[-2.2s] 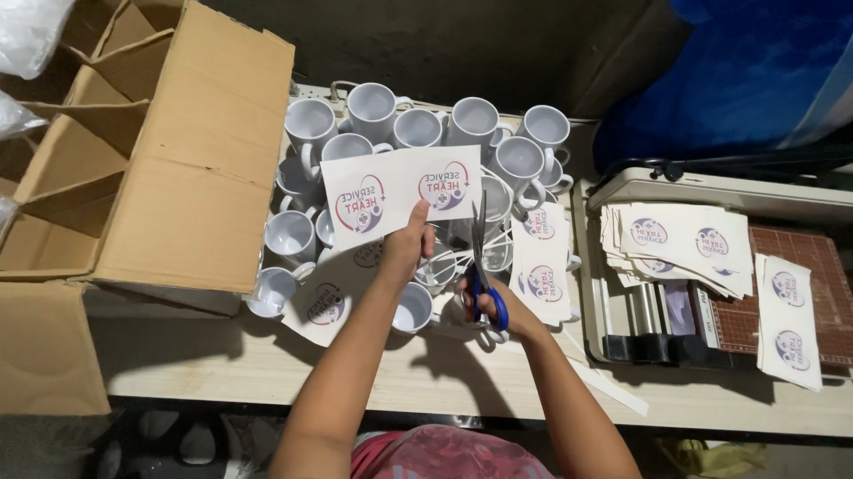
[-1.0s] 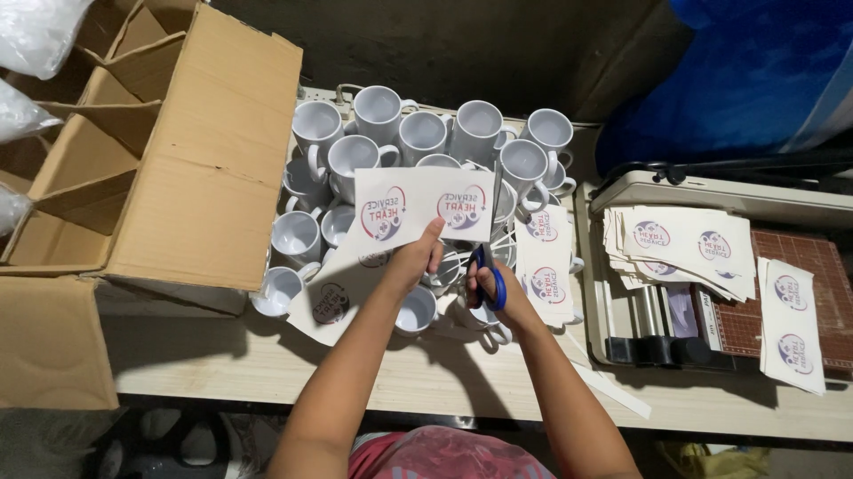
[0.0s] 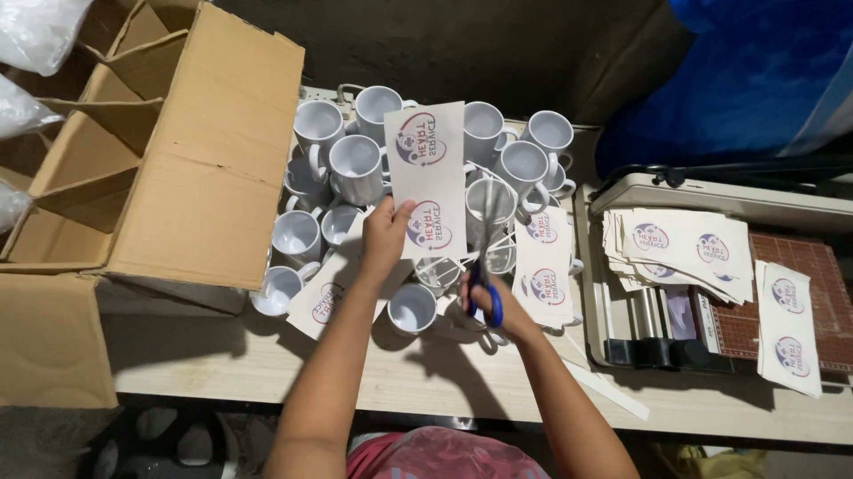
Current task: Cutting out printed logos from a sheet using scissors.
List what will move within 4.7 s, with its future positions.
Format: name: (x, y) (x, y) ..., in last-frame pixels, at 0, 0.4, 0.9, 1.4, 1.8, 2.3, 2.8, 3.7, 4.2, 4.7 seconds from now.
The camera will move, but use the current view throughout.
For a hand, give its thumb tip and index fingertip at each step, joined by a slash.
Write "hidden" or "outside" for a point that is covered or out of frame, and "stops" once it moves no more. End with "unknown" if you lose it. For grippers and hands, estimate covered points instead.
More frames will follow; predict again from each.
blue-handled scissors: (482, 259) (475, 267) (466, 281) (466, 275) (475, 263) (478, 267) (490, 259) (499, 245) (533, 243) (594, 265)
white sheet with two logos: (428, 181) (434, 180) (423, 161) (431, 166) (444, 182) (447, 186) (461, 199) (465, 226) (492, 239) (552, 257)
left hand: (413, 203)/(409, 215) (418, 203)/(416, 214) (405, 186)/(393, 208) (412, 188)/(397, 212) (423, 201)/(418, 216) (429, 207)/(430, 215) (440, 218)/(444, 223) (447, 242)/(449, 247) (473, 256)/(477, 254) (539, 286)/(541, 269)
right hand: (474, 290)/(464, 283) (477, 309)/(461, 302) (473, 321)/(458, 313) (457, 309)/(462, 315) (471, 298)/(463, 300) (460, 286)/(461, 296) (467, 275)/(467, 279) (477, 254)/(468, 252) (505, 264)/(505, 263) (574, 274)/(585, 274)

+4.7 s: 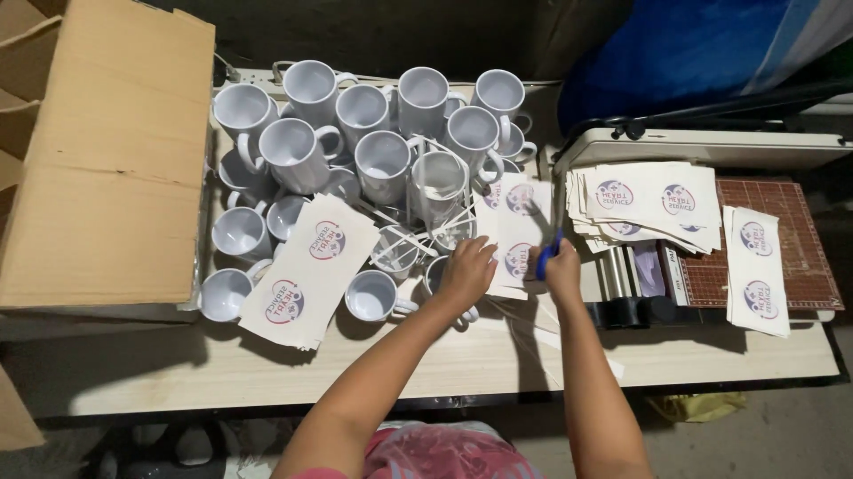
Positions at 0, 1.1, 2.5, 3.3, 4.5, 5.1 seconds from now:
blue-handled scissors: (553, 237) (538, 240) (391, 215) (398, 218) (435, 232) (422, 247)
white sheet with two logos: (307, 271) (307, 271) (307, 271) (319, 263) (315, 194) (341, 187)
left hand: (496, 265)/(496, 247) (440, 249)/(445, 238) (350, 254)/(346, 234) (379, 279)/(377, 268) (353, 202)/(365, 204) (375, 196)/(385, 220)
right hand: (533, 248)/(545, 247) (525, 243)/(545, 241) (370, 236)/(375, 232) (386, 240)/(388, 229) (414, 258)/(416, 249) (419, 274)/(416, 277)

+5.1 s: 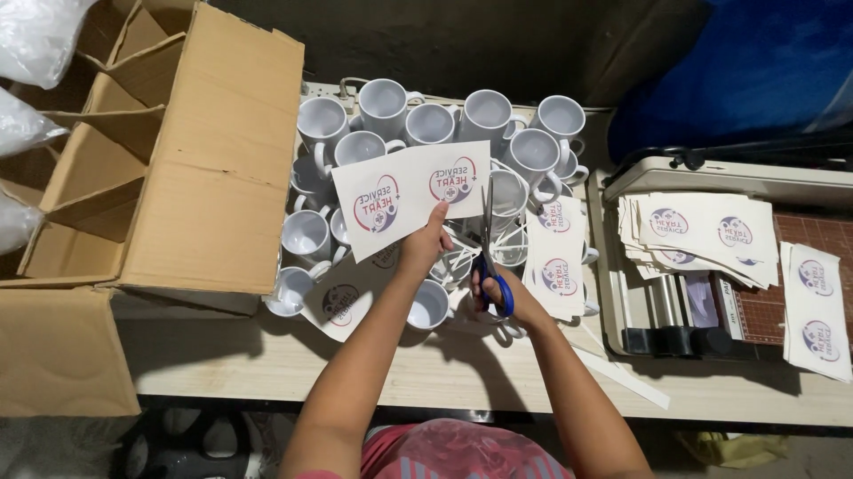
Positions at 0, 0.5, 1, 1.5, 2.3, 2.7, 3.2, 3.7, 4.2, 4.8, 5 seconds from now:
blue-handled scissors: (486, 255) (493, 248) (494, 240) (512, 223) (482, 273) (480, 268) (484, 255) (496, 246) (507, 250) (514, 241) (512, 247)
white sheet with two logos: (413, 194) (425, 201) (427, 204) (431, 214) (438, 150) (443, 152) (450, 158) (465, 176) (475, 194) (482, 207) (479, 208)
left hand: (445, 204)/(450, 228) (451, 214)/(456, 233) (453, 224)/(457, 237) (437, 257)/(438, 260) (415, 180)/(401, 203) (419, 181)/(405, 204) (425, 185)/(414, 207) (439, 202)/(439, 214) (449, 215)/(446, 230) (455, 228)/(449, 243) (453, 229)/(448, 243)
right hand: (486, 281)/(476, 285) (490, 269)/(478, 276) (489, 259)/(481, 273) (487, 244)/(486, 245) (488, 311)/(469, 305) (470, 293)/(474, 303) (472, 277)/(474, 290) (474, 263)/(477, 279) (480, 256)/(476, 255) (491, 245)/(482, 239) (488, 249)/(480, 239)

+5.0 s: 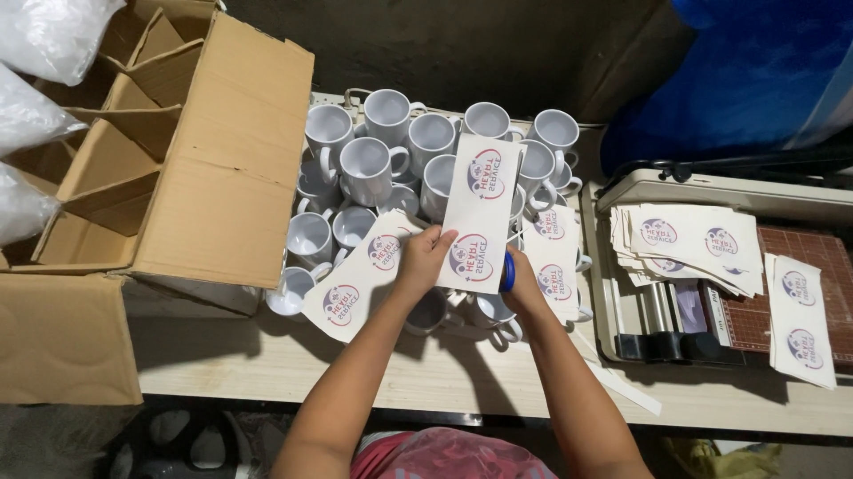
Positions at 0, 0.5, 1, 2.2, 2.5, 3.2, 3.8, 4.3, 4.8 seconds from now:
blue-handled scissors: (510, 253) (490, 240) (518, 221) (475, 272) (479, 268) (481, 264) (480, 264) (499, 245) (466, 297)
white sheet with two logos: (480, 214) (453, 232) (431, 256) (402, 211) (411, 215) (419, 221) (417, 221) (442, 234) (421, 176)
left hand: (455, 233)/(449, 247) (431, 251)/(435, 254) (411, 281)/(416, 277) (427, 219)/(434, 231) (429, 223)/(434, 245) (434, 232)/(434, 260) (433, 234)/(430, 264) (433, 260)/(436, 259) (408, 202)/(411, 207)
right hand: (487, 254)/(480, 245) (476, 253)/(465, 260) (493, 239)/(492, 238) (465, 300)/(468, 309) (473, 297)/(468, 306) (468, 285)/(470, 299) (470, 283)/(468, 297) (475, 277)/(476, 276) (470, 336)/(450, 320)

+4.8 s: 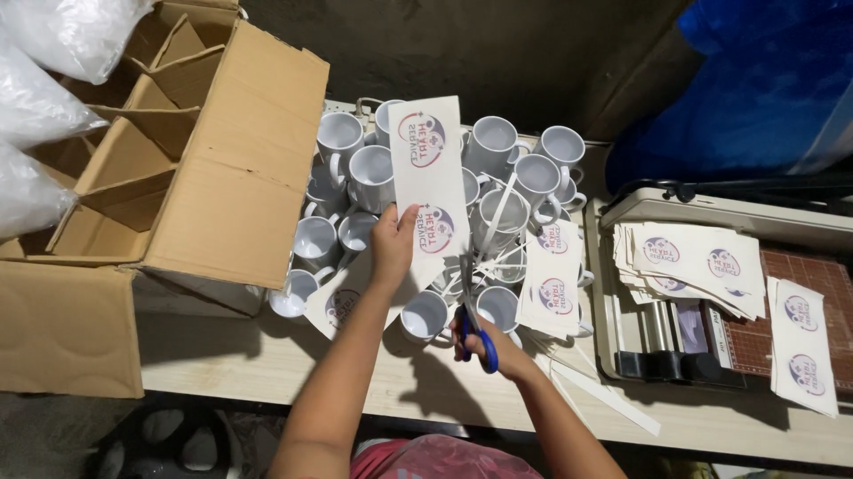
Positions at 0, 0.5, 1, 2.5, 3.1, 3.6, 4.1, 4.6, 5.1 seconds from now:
blue-handled scissors: (469, 305) (471, 295) (474, 294) (501, 286) (501, 270) (499, 260) (611, 272) (590, 264) (600, 265)
white sheet with two logos: (429, 184) (438, 187) (449, 194) (479, 234) (475, 244) (469, 241) (573, 267) (567, 271) (559, 275)
left hand: (416, 208)/(418, 214) (423, 210)/(421, 220) (430, 217)/(428, 227) (460, 254)/(461, 259) (456, 263)/(458, 263) (454, 261)/(458, 261) (542, 290)/(539, 273) (557, 292)/(550, 262) (475, 277)/(480, 265)
right hand: (472, 343)/(451, 327) (475, 327)/(462, 329) (476, 320)/(464, 324) (479, 283)/(469, 279) (481, 272)/(472, 266) (484, 272)/(473, 284) (580, 280)/(582, 279) (577, 271)/(594, 273) (584, 279)/(608, 276)

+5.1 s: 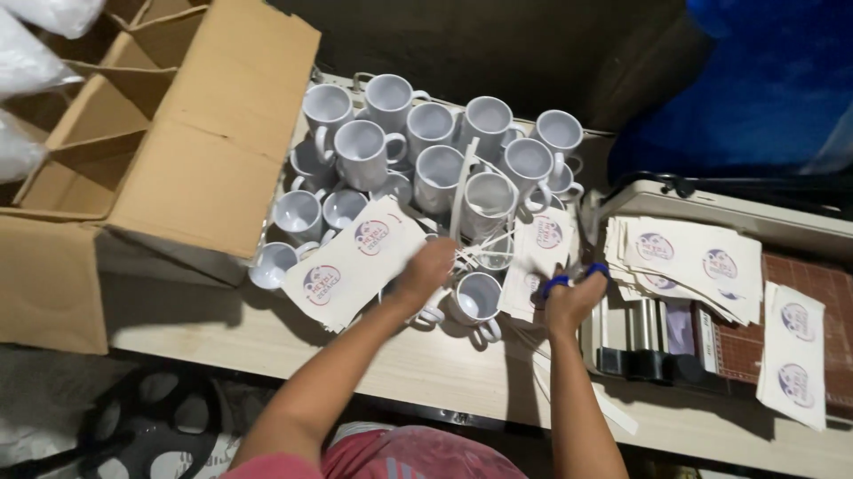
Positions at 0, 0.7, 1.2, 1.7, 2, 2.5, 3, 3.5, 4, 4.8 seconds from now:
blue-handled scissors: (581, 258) (419, 235) (425, 228) (427, 223) (417, 225) (495, 196) (528, 207) (506, 228) (465, 272) (471, 255)
white sheet with two logos: (346, 261) (346, 261) (346, 261) (346, 261) (346, 261) (403, 194) (423, 184) (410, 177) (407, 177) (413, 182)
left hand: (450, 262)/(456, 250) (396, 259)/(375, 229) (397, 259)/(377, 228) (398, 263)/(387, 232) (394, 263)/(389, 232) (434, 272)/(426, 259) (423, 204)/(435, 211) (422, 194)/(432, 196) (415, 200)/(426, 199) (420, 206)/(434, 207)
right hand: (564, 271)/(588, 270) (409, 240)/(417, 236) (409, 246)/(416, 240) (406, 242)/(414, 237) (399, 238)/(407, 236) (459, 210)/(467, 208) (484, 220)/(488, 220) (482, 241)/(485, 236) (459, 297)/(447, 295) (465, 274)/(456, 290)

